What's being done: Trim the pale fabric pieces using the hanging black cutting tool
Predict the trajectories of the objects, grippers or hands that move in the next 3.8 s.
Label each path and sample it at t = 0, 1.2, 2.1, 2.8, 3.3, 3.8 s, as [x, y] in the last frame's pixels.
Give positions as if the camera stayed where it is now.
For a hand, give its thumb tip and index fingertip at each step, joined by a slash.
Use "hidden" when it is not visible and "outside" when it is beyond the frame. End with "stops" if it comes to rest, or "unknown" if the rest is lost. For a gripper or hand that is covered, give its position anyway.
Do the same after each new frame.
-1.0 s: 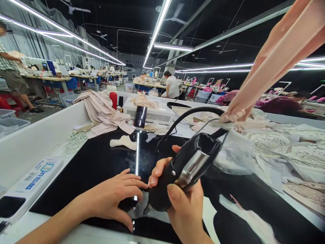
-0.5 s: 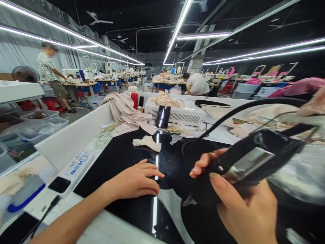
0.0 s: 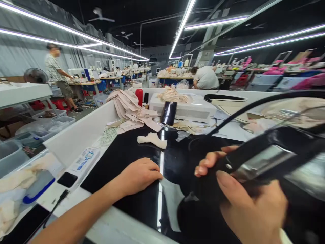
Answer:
black handheld cutting tool: hidden [243, 166] [247, 186] [250, 195] [304, 193] [298, 191]
sheer pale fabric piece: [172, 197] [166, 199] [165, 202] [165, 201] [175, 201] [181, 212]
left hand: [158, 176]/[161, 179] [163, 231]/[177, 200] [161, 229]/[181, 201] [165, 233]/[180, 202] [160, 212]/[172, 207] [163, 227]/[178, 226]

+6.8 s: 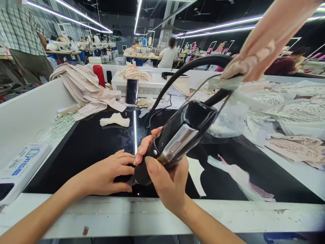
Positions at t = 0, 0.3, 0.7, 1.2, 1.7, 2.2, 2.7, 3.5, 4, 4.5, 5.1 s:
black handheld cutting tool: [175, 140] [211, 129] [214, 131] [211, 132] [223, 133] [226, 131] [227, 127] [228, 109] stops
sheer pale fabric piece: [132, 178] [143, 169] [144, 168] [145, 168] [146, 168] [147, 169] [141, 169] [140, 170] [136, 170] [128, 161] [117, 121]
left hand: [132, 189]/[143, 180] [134, 187]/[141, 179] [136, 189]/[150, 176] [135, 187]/[150, 177] [135, 187]/[150, 178] [135, 187]/[150, 177] [131, 161]/[137, 157] [139, 160]/[138, 159] [139, 160]/[138, 157] [126, 149]/[127, 153] [117, 122]/[116, 120]
right hand: [141, 155]/[153, 136] [172, 140]/[183, 125] [173, 141]/[187, 131] [174, 139]/[188, 130] [181, 139]/[196, 130] [188, 136]/[200, 125] [188, 134]/[196, 125] [150, 161]/[142, 159] [143, 155]/[137, 149] [135, 151]/[135, 155] [124, 121]/[122, 124]

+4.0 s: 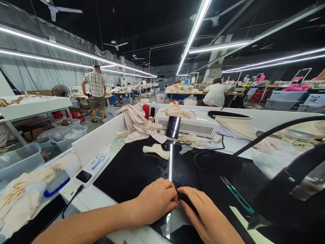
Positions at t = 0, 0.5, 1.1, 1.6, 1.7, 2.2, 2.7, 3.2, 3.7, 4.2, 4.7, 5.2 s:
sheer pale fabric piece: [174, 216] [167, 199] [158, 152] stops
sheer pale fabric piece: [256, 234] [256, 234] [256, 234] [256, 234] [256, 234] [256, 234] [256, 234] [256, 234] outside outside outside outside
left hand: [178, 206]/[176, 201] [164, 184]/[165, 189] [157, 153]/[156, 151] [158, 149]/[157, 144] [157, 150]/[157, 145] [154, 150]/[153, 151] [187, 214]/[185, 219] outside outside outside outside outside
right hand: [184, 200]/[176, 190] [175, 191]/[174, 197] [166, 155]/[162, 157] [160, 150]/[162, 147] [160, 151]/[162, 148] [149, 167]/[150, 165] outside outside outside outside outside outside

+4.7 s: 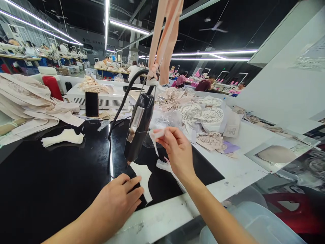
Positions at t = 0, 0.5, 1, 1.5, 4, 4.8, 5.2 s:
sheer pale fabric piece: [155, 137] [135, 194] [109, 201] [86, 199] [95, 192] stops
sheer pale mesh piece: [175, 171] [175, 171] [175, 171] [175, 171] [175, 171] [171, 170] [188, 159]
left hand: [139, 197]/[143, 195] [129, 174]/[132, 190] [107, 188]/[104, 191] [87, 183]/[79, 190] unknown
right hand: [165, 130]/[161, 135] [147, 176]/[140, 186] [122, 191]/[122, 184] [107, 196]/[102, 190] [168, 171]/[163, 168] [172, 166]/[167, 171] [190, 147]/[186, 149]

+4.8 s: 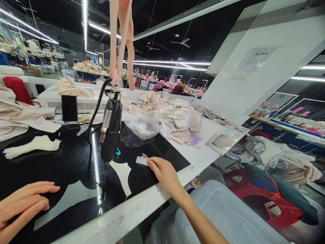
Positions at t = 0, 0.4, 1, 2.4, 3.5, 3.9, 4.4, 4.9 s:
sheer pale mesh piece: [148, 162] [161, 151] [162, 154] [118, 190] [24, 205] [25, 205] [38, 195] [33, 203]
right hand: [150, 159]/[146, 165] [163, 141]/[161, 143] [162, 145]/[159, 145] [115, 183]/[113, 190] [81, 191]/[96, 200] [78, 198]/[94, 207] [86, 194]/[93, 198] [91, 204]/[89, 206]

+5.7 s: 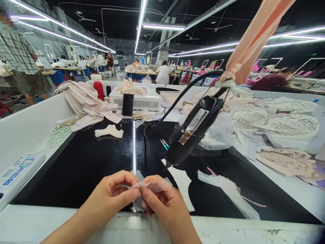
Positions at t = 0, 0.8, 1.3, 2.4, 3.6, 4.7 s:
black handheld cutting tool: [194, 130] [194, 130] [194, 130] [194, 130] [198, 125] [168, 131]
sheer pale fabric piece: [139, 178] [139, 178] [135, 181] [137, 172] [144, 188] [147, 188]
sheer pale mesh piece: [141, 186] [138, 184] [136, 181] [138, 173] [146, 190] [147, 190]
left hand: [141, 189]/[139, 190] [138, 180]/[136, 182] [129, 177]/[127, 186] [135, 187]/[140, 185] [144, 198]/[142, 190] [144, 199]/[142, 190]
right hand: [141, 185]/[138, 190] [144, 183]/[143, 189] [145, 180]/[140, 180] [144, 180]/[140, 185] [186, 141]/[187, 128] [147, 144]/[158, 136]

